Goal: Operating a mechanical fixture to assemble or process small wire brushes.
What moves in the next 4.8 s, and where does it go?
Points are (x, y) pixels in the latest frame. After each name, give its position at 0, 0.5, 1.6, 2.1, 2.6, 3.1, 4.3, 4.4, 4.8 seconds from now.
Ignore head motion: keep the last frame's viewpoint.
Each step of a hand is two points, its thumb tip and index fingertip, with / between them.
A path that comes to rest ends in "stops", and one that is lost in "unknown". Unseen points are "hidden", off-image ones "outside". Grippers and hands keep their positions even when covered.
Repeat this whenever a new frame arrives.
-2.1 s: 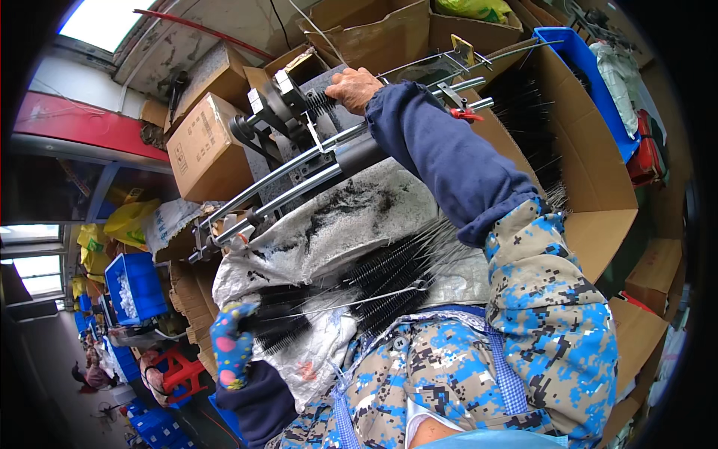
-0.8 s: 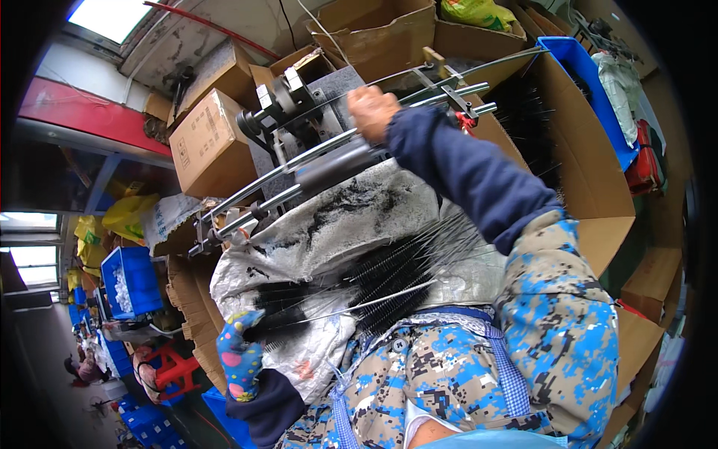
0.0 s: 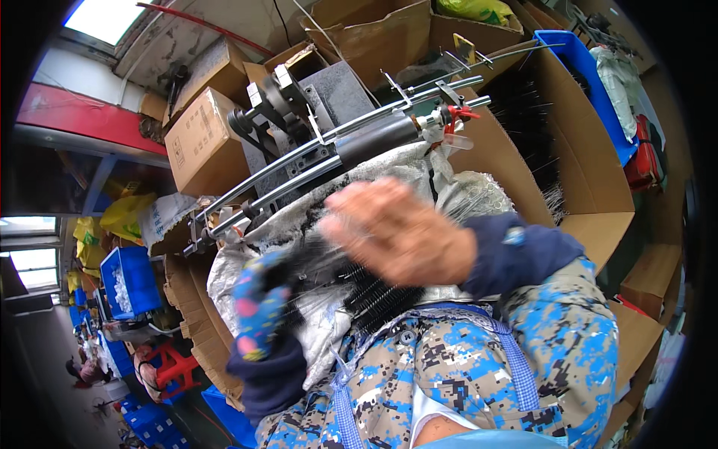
sliding carriage with gray cylinder: (376, 138) (376, 138) (376, 138) (377, 139) (326, 169) (355, 151) (370, 144) stops
black wire brush: (323, 249) (400, 91) (375, 76) (372, 74) (329, 93) (359, 81) hidden hidden hidden
black wire brush: hidden hidden (318, 293) (319, 290) (321, 289) (318, 281) (422, 89) (417, 85) (408, 87)
black wire brush: hidden hidden hidden hidden hidden hidden (317, 290) (317, 290) (273, 305)
left hand: (282, 294)/(276, 259) (276, 305)/(267, 285) (221, 310)/(226, 300) (239, 320)/(238, 304) (238, 322)/(232, 309) (242, 322)/(229, 310) (269, 311)/(259, 283) (268, 314)/(263, 287) (208, 324)/(212, 309)
right hand: (375, 234)/(341, 211) (342, 99)/(340, 97) (337, 95)/(332, 93) (393, 94)/(392, 73) (344, 115)/(342, 98) (374, 98)/(371, 85) (372, 99)/(371, 95) (369, 97)/(368, 96) (360, 96)/(359, 94)

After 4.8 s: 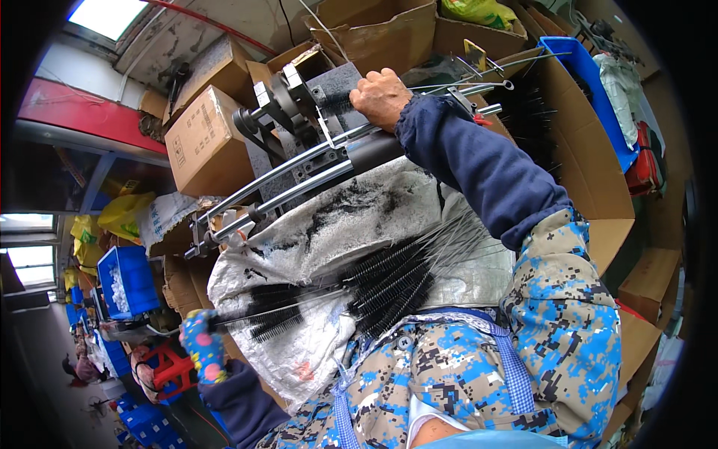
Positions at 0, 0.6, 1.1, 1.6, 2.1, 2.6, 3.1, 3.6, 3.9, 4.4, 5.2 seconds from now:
sliding carriage with gray cylinder: (376, 150) (376, 150) (386, 145) (342, 168) (335, 171) (365, 154) (365, 154) (365, 154) (365, 154) (365, 154) (375, 151)
black wire brush: (415, 92) (395, 81) (380, 79) (344, 94) (334, 99) (390, 79) hidden hidden hidden hidden hidden
black wire brush: (275, 310) (338, 293) (341, 304) (345, 301) (341, 305) (331, 270) (446, 218) (413, 93) (413, 94) (413, 96) (379, 80)
black wire brush: hidden hidden hidden hidden hidden hidden hidden (306, 296) (281, 304) (303, 307) (341, 299)
left hand: (209, 329)/(213, 314) (258, 320)/(261, 298) (260, 330)/(265, 304) (261, 332)/(266, 303) (258, 336)/(260, 309) (253, 321)/(239, 292) (331, 286)/(321, 254) (268, 327)/(264, 305) (222, 335)/(222, 320) (240, 340)/(242, 318) (263, 327)/(267, 303)
right hand: (367, 100)/(365, 98) (359, 93)/(354, 93) (391, 90)/(389, 71) (363, 113)/(361, 94) (359, 120)/(356, 104) (427, 75)/(422, 74) (358, 258)/(335, 238) (356, 104)/(351, 103) (357, 104)/(352, 103) (357, 103)/(351, 101) (391, 101)/(390, 82)

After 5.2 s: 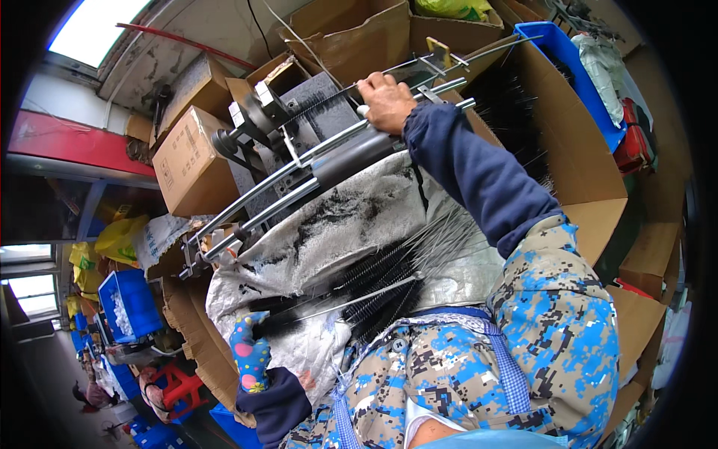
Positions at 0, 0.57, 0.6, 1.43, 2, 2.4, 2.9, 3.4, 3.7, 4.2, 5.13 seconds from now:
sliding carriage with gray cylinder: (353, 158) (271, 208) (272, 208) (346, 159) (346, 159) (346, 159) (346, 159) (346, 159) (360, 151) (358, 153) (297, 190)
black wire brush: (351, 86) (280, 127) (279, 126) (420, 182) hidden hidden hidden hidden hidden hidden hidden
black wire brush: (334, 308) (339, 314) (338, 314) (208, 258) (399, 92) (386, 96) (383, 89) (358, 82) (354, 85) (356, 84) (297, 111)
black wire brush: hidden hidden hidden hidden (305, 301) (305, 302) (266, 336) (363, 318) (330, 325) (364, 323) (360, 323)
left hand: (260, 340)/(262, 317) (261, 350)/(261, 325) (260, 349)/(261, 324) (220, 353)/(205, 329) (272, 326)/(250, 308) (267, 339)/(259, 319) (222, 375)/(218, 351) (280, 339)/(282, 315) (267, 352)/(267, 328) (286, 341)/(290, 316) (280, 350)/(279, 323)
right hand: (365, 106)/(363, 87) (293, 151)/(288, 135) (298, 149)/(293, 132) (447, 164)/(438, 161) (339, 112)/(337, 110) (334, 112)/(328, 111) (330, 109)/(325, 108) (322, 103)/(317, 103) (369, 97)/(367, 73) (366, 103)/(373, 81) (315, 131)/(311, 116)

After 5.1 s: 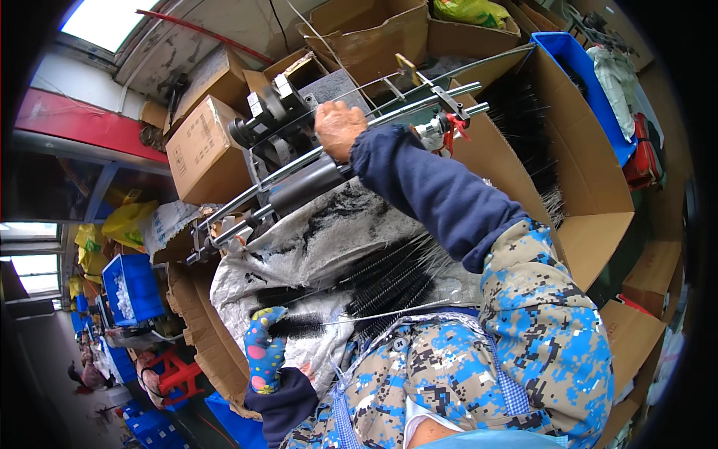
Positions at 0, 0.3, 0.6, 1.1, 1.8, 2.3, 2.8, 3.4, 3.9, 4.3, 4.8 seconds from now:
sliding carriage with gray cylinder: (307, 186) (296, 191) (352, 160) (352, 160) (352, 160) (352, 160) (352, 160) (352, 160) (370, 151) (344, 164) (278, 202)
black wire brush: (311, 111) (301, 118) (372, 85) (403, 250) hidden hidden hidden hidden hidden hidden hidden
black wire brush: (361, 319) (355, 314) (340, 303) (215, 276) (395, 96) (387, 92) (390, 99) (373, 89) (368, 85) (348, 94) (289, 124)
black wire brush: hidden hidden hidden hidden (305, 303) (277, 326) (302, 315) (327, 311) (317, 319) (334, 309) (330, 308)
left hand: (282, 340)/(283, 314) (275, 335)/(277, 309) (271, 334)/(263, 307) (224, 339)/(207, 312) (266, 330)/(263, 315) (239, 360)/(236, 346) (257, 343)/(253, 326) (270, 338)/(269, 316) (267, 342)/(266, 322) (272, 333)/(274, 310) (269, 336)/(265, 313)
right hand: (327, 131)/(324, 116) (322, 135)/(319, 122) (384, 79)/(383, 66) (430, 219)/(415, 205) (335, 110)/(334, 108) (331, 111)/(329, 110) (335, 110)/(331, 109) (326, 109)/(323, 107) (384, 96)/(381, 75) (361, 115)/(358, 97) (306, 146)/(302, 129)

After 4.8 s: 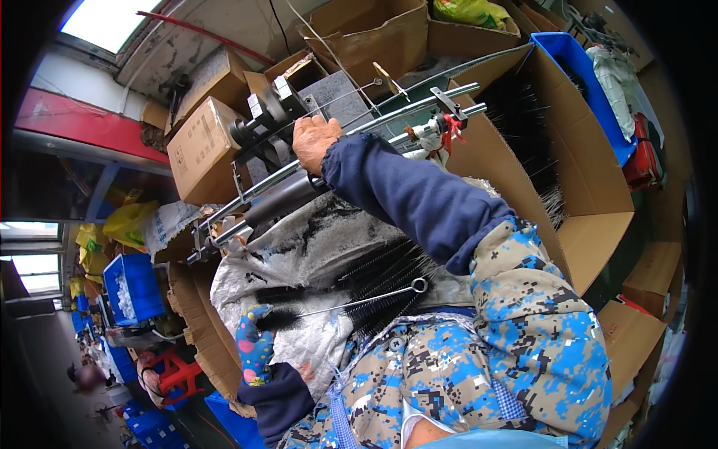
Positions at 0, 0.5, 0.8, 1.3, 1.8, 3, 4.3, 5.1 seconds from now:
sliding carriage with gray cylinder: (283, 200) (378, 148) (378, 148) (378, 148) (378, 148) (378, 148) (370, 154) (306, 189)
black wire brush: (295, 121) (377, 82) (424, 128) hidden hidden hidden hidden hidden
black wire brush: (333, 309) (333, 298) (253, 294) (444, 172) (402, 97) (408, 101) (370, 87) (309, 114)
black wire brush: (322, 291) (322, 291) (322, 291) (322, 291) (322, 291) (322, 291) (326, 294) (265, 312)
left hand: (271, 336)/(267, 312) (274, 321)/(262, 299) (242, 336)/(225, 316) (331, 272)/(313, 234) (385, 222)/(357, 170) unknown
right hand: (312, 144)/(308, 127) (402, 66)/(399, 58) (456, 116)/(446, 118) (358, 200)/(354, 193) (341, 108)/(341, 105) (342, 111)/(341, 108) (384, 105)/(383, 84) (334, 135)/(332, 120)

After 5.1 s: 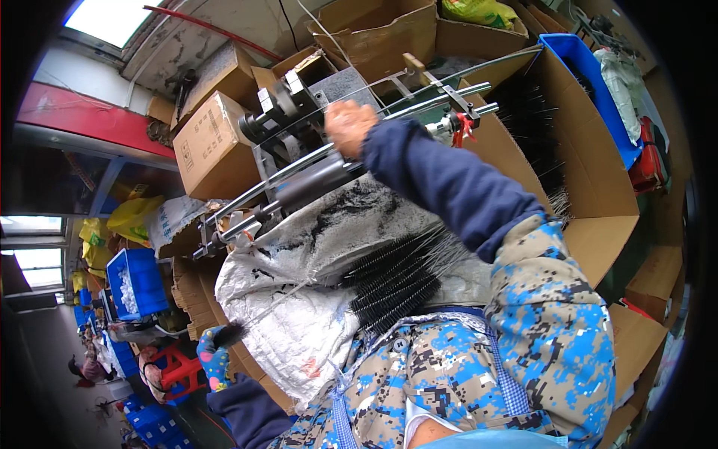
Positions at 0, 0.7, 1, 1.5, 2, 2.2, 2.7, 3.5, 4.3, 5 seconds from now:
sliding carriage with gray cylinder: (314, 184) (366, 153) (366, 153) (366, 153) (366, 153) (366, 153) (367, 154) (349, 162) (381, 155) (381, 155)
black wire brush: (316, 110) (433, 127) hidden hidden hidden hidden hidden hidden hidden hidden
black wire brush: (269, 308) (258, 244) (420, 201) (407, 92) (390, 83) (384, 80) (368, 87) (346, 94) (404, 239) hidden
bunch of black wire brushes: (402, 277) (402, 277) (402, 277) (402, 277) (402, 277) (402, 277) (402, 277) (402, 277) (402, 277) (403, 293)
white woven sack: (334, 250) (334, 250) (334, 250) (334, 250) (334, 250) (334, 250) (334, 250) (334, 250) (323, 286) (302, 309)
left hand: (225, 345)/(224, 331) (237, 325)/(226, 302) (331, 264)/(330, 233) (391, 216)/(363, 164) (394, 217)/(368, 167) (387, 221)/(364, 171) (334, 280)/(331, 259) (301, 303)/(305, 270) (351, 355)/(339, 328) (338, 386)/(327, 354)
right hand: (341, 131)/(339, 116) (468, 126)/(460, 125) (365, 241)/(336, 220) (353, 106)/(350, 103) (343, 103)/(341, 103) (346, 98)/(344, 97) (385, 105)/(382, 89) (372, 110)/(369, 99) (458, 194)/(437, 189) (429, 233)/(435, 229)

